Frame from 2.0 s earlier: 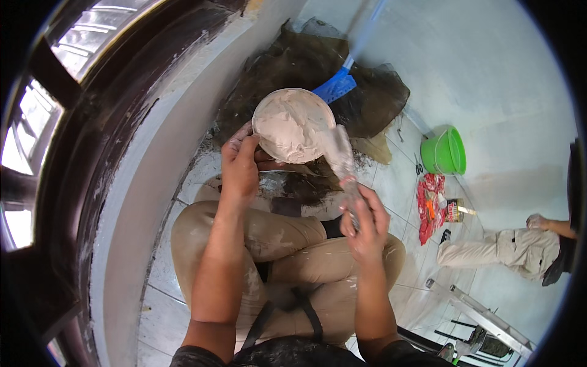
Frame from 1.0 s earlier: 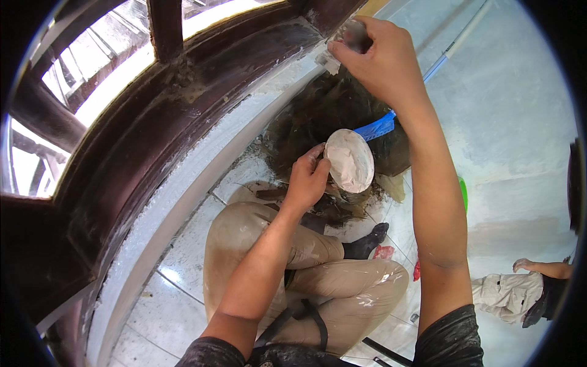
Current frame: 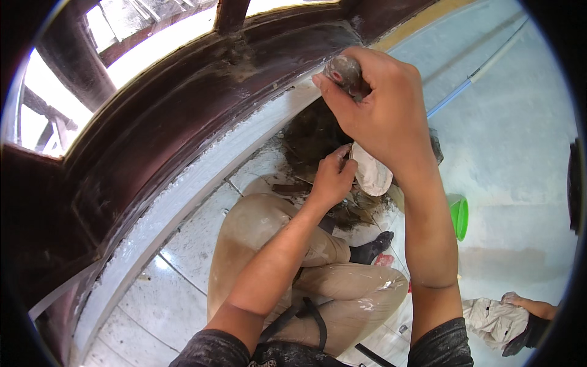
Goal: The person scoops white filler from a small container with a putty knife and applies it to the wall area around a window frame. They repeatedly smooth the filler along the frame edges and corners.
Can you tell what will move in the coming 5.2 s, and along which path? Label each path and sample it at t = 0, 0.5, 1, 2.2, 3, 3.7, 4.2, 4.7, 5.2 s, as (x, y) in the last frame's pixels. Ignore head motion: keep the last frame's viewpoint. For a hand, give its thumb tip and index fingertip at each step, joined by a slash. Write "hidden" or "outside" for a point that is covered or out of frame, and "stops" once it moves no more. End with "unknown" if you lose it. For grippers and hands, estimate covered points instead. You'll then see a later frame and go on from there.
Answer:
metal putty knife: (339, 73) (383, 136) (387, 222) (401, 215) (391, 206) (356, 152) (313, 134) (296, 141) (297, 140)
small round filler container: (371, 172) (365, 165) (370, 169) (380, 188) (380, 195) (372, 185) stops
left hand: (352, 162)/(353, 151) (346, 161)/(348, 147) (344, 158)/(354, 159) (357, 182)/(364, 165) (363, 195)/(368, 175) (358, 189)/(358, 174) (359, 190)/(361, 176) (361, 187)/(361, 169) (361, 186)/(362, 168)
right hand: (324, 77)/(346, 76) (390, 156)/(405, 126) (380, 250)/(390, 238) (420, 230)/(412, 228) (401, 227)/(395, 221) (351, 195)/(355, 168) (295, 171)/(314, 146) (280, 181)/(306, 152) (285, 178)/(313, 151)

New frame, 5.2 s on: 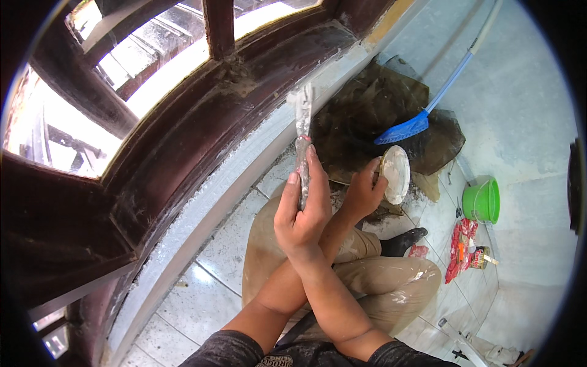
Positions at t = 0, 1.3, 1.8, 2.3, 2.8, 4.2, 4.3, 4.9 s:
metal putty knife: (304, 139) (308, 146) (323, 128) (317, 135) (345, 125) (313, 126) (313, 128) (328, 138)
small round filler container: (394, 174) (394, 172) (391, 168) (392, 168) hidden (390, 163) stops
right hand: (298, 176)/(318, 147) (305, 181)/(318, 158) (319, 163)/(332, 141) (333, 170)/(332, 156) (381, 132)/(366, 128) (321, 155)/(327, 136) (320, 158)/(326, 138) (329, 179)/(335, 157)

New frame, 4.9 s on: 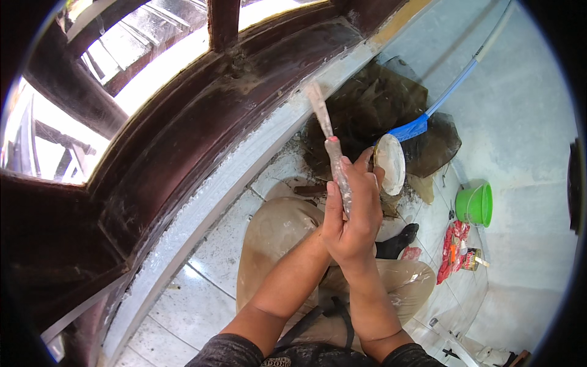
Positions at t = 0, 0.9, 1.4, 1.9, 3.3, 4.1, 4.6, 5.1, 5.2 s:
metal putty knife: (332, 140) (327, 140) (335, 139) (340, 134) (321, 124) (297, 143) (266, 139) (314, 112) (305, 113)
left hand: (380, 177)/(377, 163) (376, 174)/(373, 163) (380, 174)/(376, 164) (382, 171)/(377, 160) (375, 166)/(370, 148) (380, 166)/(377, 148) (374, 164)/(371, 146) stops
right hand: (332, 184)/(340, 162) (332, 182)/(342, 161) (342, 183)/(350, 162) (362, 166)/(363, 152) (296, 170)/(333, 136) (274, 188)/(317, 147) (230, 190)/(276, 145) (286, 147)/(324, 112) (271, 154)/(315, 115)

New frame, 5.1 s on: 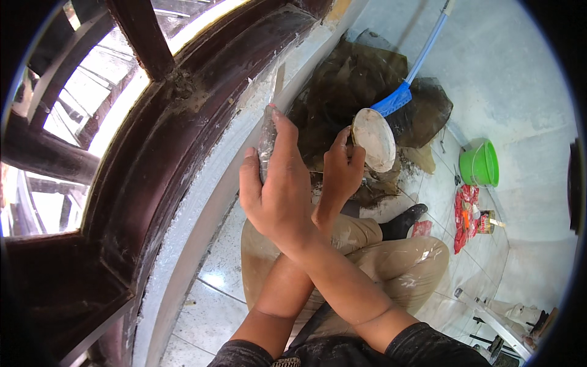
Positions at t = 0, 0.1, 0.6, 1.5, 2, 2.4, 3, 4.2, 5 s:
metal putty knife: (271, 110) (263, 114) (249, 154) (234, 162) (278, 106) (253, 129) (230, 177) (428, 192) (396, 198)
left hand: (359, 148)/(353, 129) (359, 149)/(354, 129) (354, 146)/(347, 128) (359, 146)/(355, 128) (356, 147)/(348, 129) (357, 146)/(353, 128) (359, 146)/(356, 128) (348, 140)/(353, 126) (359, 150)/(354, 131)
right hand: (251, 153)/(282, 108) (239, 162)/(273, 113) (234, 206)/(268, 143) (227, 218)/(253, 154) (265, 153)/(287, 104) (243, 186)/(269, 125) (225, 237)/(240, 175) (434, 214)/(436, 197) (413, 209)/(396, 205)

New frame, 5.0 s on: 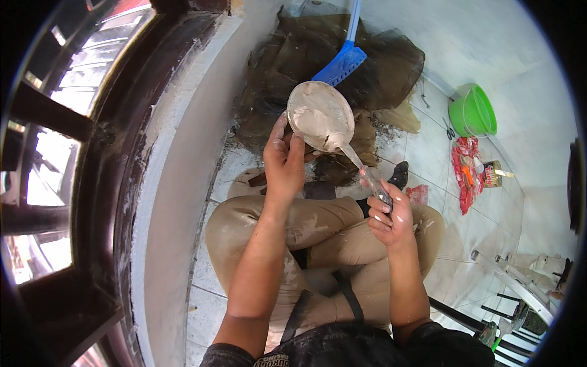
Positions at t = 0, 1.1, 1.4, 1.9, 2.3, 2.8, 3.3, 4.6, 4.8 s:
metal putty knife: (362, 171) (355, 162) (352, 168) (354, 166) (246, 170) (171, 194) (159, 196) (148, 186) (142, 220)
small round filler container: (320, 117) (307, 117) (301, 122) (306, 120) (311, 119) (320, 116) (308, 118) stops
left hand: (297, 131)/(292, 112) (290, 136)/(279, 119) (287, 138)/(276, 122) (287, 133)/(281, 116) (298, 131)/(288, 118) (301, 130)/(293, 113) (294, 133)/(287, 114) stops
right hand: (385, 179)/(363, 179) (377, 174)/(359, 173) (367, 181)/(365, 169) (378, 174)/(359, 176) (272, 205)/(261, 174) (168, 232)/(169, 189) (168, 228)/(171, 187) (145, 231)/(152, 186) (144, 263)/(147, 217)

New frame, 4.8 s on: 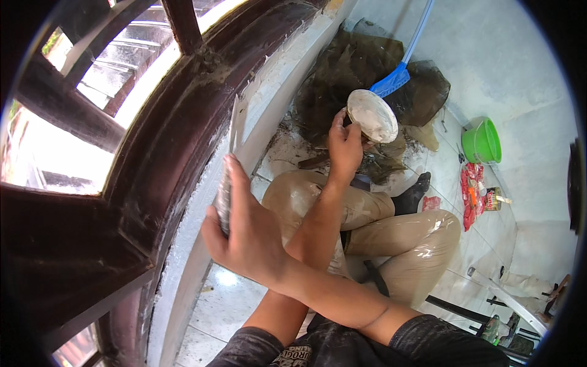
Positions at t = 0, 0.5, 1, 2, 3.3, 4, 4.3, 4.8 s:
metal putty knife: (229, 158) (262, 110) (243, 158) (227, 190) (319, 69) (273, 108) (262, 133) (241, 180)
right hand: (212, 209)/(238, 155) (247, 155)/(276, 106) (237, 207)/(267, 141) (222, 246)/(243, 176) (326, 103)/(326, 85) (277, 143)/(289, 113) (260, 172)/(274, 134) (245, 222)/(254, 178)

